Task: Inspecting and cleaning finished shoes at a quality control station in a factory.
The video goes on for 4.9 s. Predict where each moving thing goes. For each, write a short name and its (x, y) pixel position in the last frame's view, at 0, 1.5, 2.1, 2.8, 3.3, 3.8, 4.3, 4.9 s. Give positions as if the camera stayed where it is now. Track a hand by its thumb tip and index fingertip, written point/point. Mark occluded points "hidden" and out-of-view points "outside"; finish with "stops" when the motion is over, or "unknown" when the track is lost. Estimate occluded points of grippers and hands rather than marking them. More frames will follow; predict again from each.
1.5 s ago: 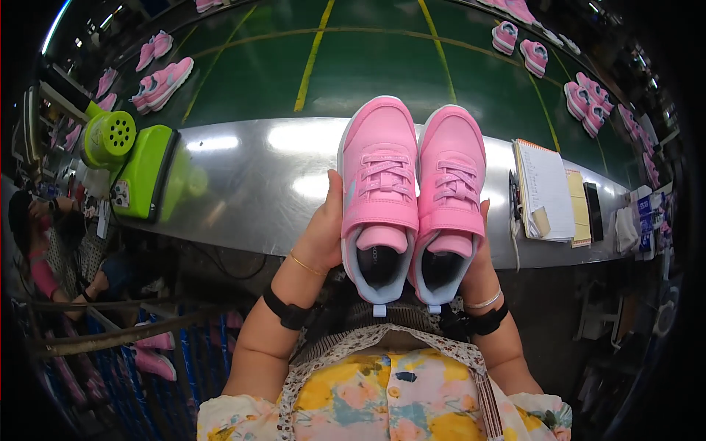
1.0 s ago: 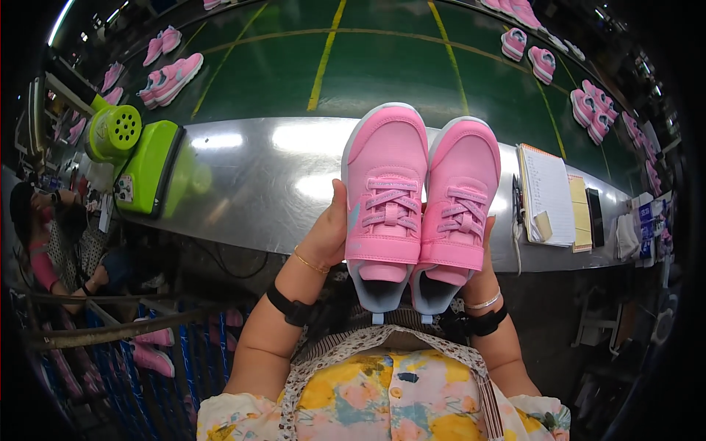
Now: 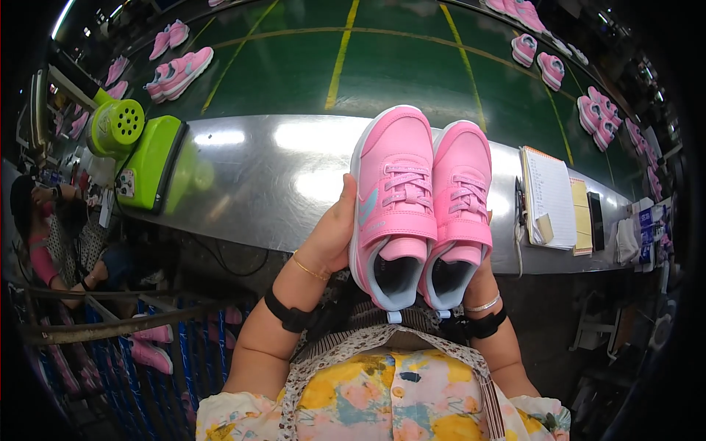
pink sneaker (left foot): (393, 207) (385, 217) (388, 221) (371, 219) (365, 213) (372, 199) (374, 203) (408, 186)
pink sneaker (right foot): (459, 215) (456, 224) (459, 228) (445, 226) (423, 215) (428, 212) (428, 209) (485, 170)
left hand: (346, 170)/(400, 179) (336, 189)/(392, 195) (334, 195)/(385, 195) (323, 195)/(386, 194) (319, 180)/(371, 187) (341, 187)/(332, 174) (364, 225)/(353, 187) (414, 197)/(375, 131)
right hand: (499, 210)/(442, 198) (487, 227)/(434, 209) (491, 235)/(432, 213) (480, 233)/(425, 212) (450, 207)/(445, 207) (455, 212)/(455, 198) (442, 232)/(449, 204) (508, 200)/(504, 174)

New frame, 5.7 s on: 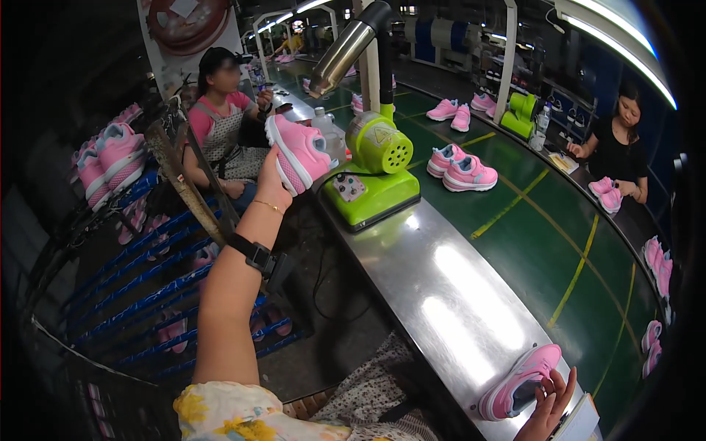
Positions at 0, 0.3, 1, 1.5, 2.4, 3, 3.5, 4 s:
pink sneaker (right foot): (299, 152) (292, 142) (295, 134) (450, 252) (535, 406) (534, 400) (534, 399) (541, 396)
left hand: (276, 142)/(291, 142) (274, 127)/(286, 128) (273, 122)/(287, 121) (420, 249)/(445, 243) (500, 371)/(507, 354) (504, 379)/(512, 359) (507, 377)/(509, 355) (497, 414)/(507, 400)
right hand: (554, 392)/(570, 369) (551, 388)/(567, 366) (550, 387)/(565, 365) (540, 396)/(558, 369) (535, 427)/(549, 414) (534, 415)/(552, 402) (535, 418)/(552, 412) (503, 424)/(525, 411)

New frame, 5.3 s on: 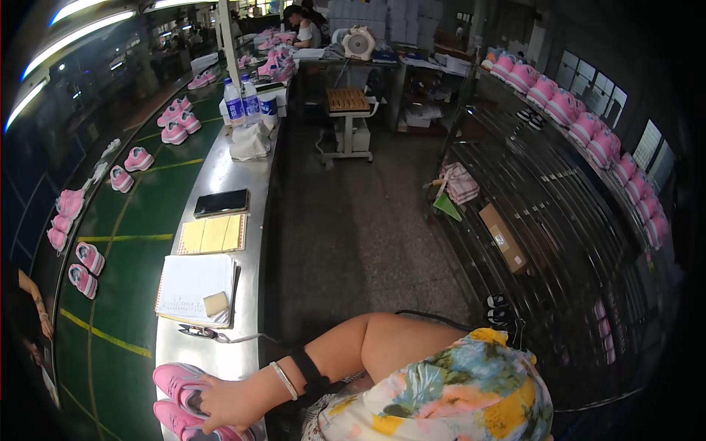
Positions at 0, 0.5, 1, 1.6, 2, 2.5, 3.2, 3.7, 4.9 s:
pink sneaker (right foot): (185, 385) (211, 380) (214, 379) (228, 381) stops
right hand: (238, 432)/(214, 428) (253, 431)/(223, 430) (253, 431)/(223, 428) (199, 300)/(196, 296) (215, 305)/(202, 286) (225, 315)/(209, 291) (210, 280)/(203, 266) (218, 269)/(217, 259) (221, 267)/(217, 256)

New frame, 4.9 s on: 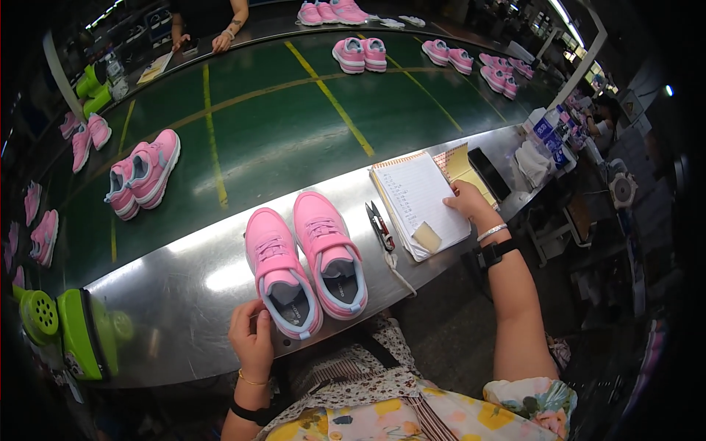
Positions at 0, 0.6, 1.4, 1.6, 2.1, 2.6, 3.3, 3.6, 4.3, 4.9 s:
pink sneaker (left foot): (281, 272) (281, 272) (281, 272) (281, 272) (284, 271) (330, 238) (307, 190) (373, 93) stops
pink sneaker (right foot): (330, 255) (330, 255) (330, 255) (330, 255) (330, 237) (381, 181) (343, 160) (398, 85) (414, 92) (414, 92)
pink sneaker (left foot): (127, 182) (127, 182) (127, 182) (127, 182) (127, 182) (127, 182) (127, 182) (127, 182) (139, 183) (194, 309)
pink sneaker (right foot): (156, 169) (156, 169) (156, 169) (156, 169) (156, 169) (156, 169) (156, 169) (156, 169) (159, 165) (212, 304)
yellow sticker sheet: (466, 176) (462, 176) (452, 190) stops
left hand: (264, 312)/(262, 304) (262, 312)/(260, 304) (262, 312)/(259, 303) (259, 315)/(257, 306) (255, 319)/(256, 310) (254, 321)/(255, 311) (226, 335)/(225, 325) (198, 346)/(195, 339) (195, 343)/(194, 338) (213, 329)/(187, 304)
right hand: (443, 202)/(448, 193) (444, 200)/(445, 190) (432, 202)/(431, 192) (354, 302)/(345, 278) (332, 327)/(318, 303) (433, 250)/(377, 211) (339, 236)/(339, 205) (373, 111)/(369, 86) (148, 195)/(164, 182) (258, 338)/(246, 309)

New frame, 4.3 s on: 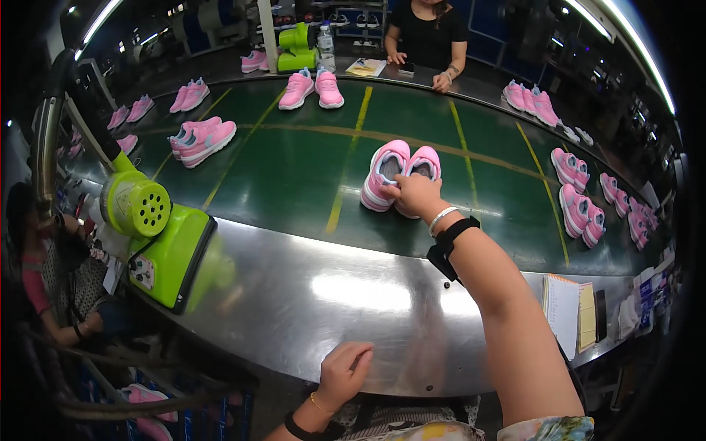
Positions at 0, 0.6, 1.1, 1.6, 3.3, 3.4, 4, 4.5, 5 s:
pink sneaker (left foot): (384, 174) (411, 326) (394, 333) (398, 344) hidden hidden (379, 310) stops
pink sneaker (right foot): (421, 176) (459, 329) (464, 329) (464, 337) (420, 316) (405, 318) (71, 276) (64, 261) (203, 308)
left hand: (369, 352)/(371, 347) (408, 349)/(390, 315) (374, 357)/(381, 329) (379, 362)/(391, 338) (380, 370)/(374, 291) (372, 363)/(369, 293) (49, 276)/(60, 264) (45, 263)/(56, 251) (175, 322)/(204, 282)
right hand: (384, 191)/(398, 189) (460, 373)/(468, 346) (481, 344)/(471, 327) (472, 349)/(456, 335) (442, 335)/(431, 300) (435, 341)/(429, 298) (447, 310)/(456, 290) (443, 312)/(451, 292) (436, 332)/(440, 289)

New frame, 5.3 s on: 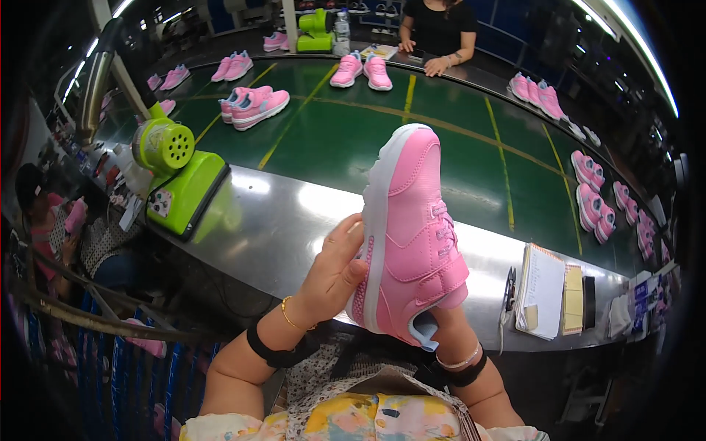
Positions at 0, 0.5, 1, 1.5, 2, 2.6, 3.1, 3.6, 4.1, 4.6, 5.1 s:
pink sneaker (left foot): (376, 258) (368, 256) (374, 251) (382, 245) (382, 245) (382, 245) (382, 245) (371, 260) (378, 240) (374, 243) (359, 242)
pink sneaker (right foot): (410, 237) (444, 252) (451, 264) (434, 252) (454, 260) (432, 267) (430, 268) (416, 266) (434, 253) (430, 255) (427, 253)
left hand: (368, 262)/(371, 211) (347, 273)/(355, 251) (356, 276)/(366, 252) (423, 307)/(443, 275) (378, 295)/(372, 282) (412, 304)/(413, 291) (437, 289)/(443, 264) (365, 284)/(359, 252) (365, 294)/(353, 241) (360, 295)/(345, 244) (343, 294)/(344, 248)
right hand: (410, 289)/(410, 239) (440, 296)/(458, 254) (461, 292)/(450, 266) (428, 301)/(461, 263) (447, 300)/(473, 259) (434, 310)/(458, 264) (431, 309)/(450, 268) (417, 291)/(435, 266) (414, 294)/(453, 256) (409, 296)/(448, 260) (424, 303)/(449, 260)

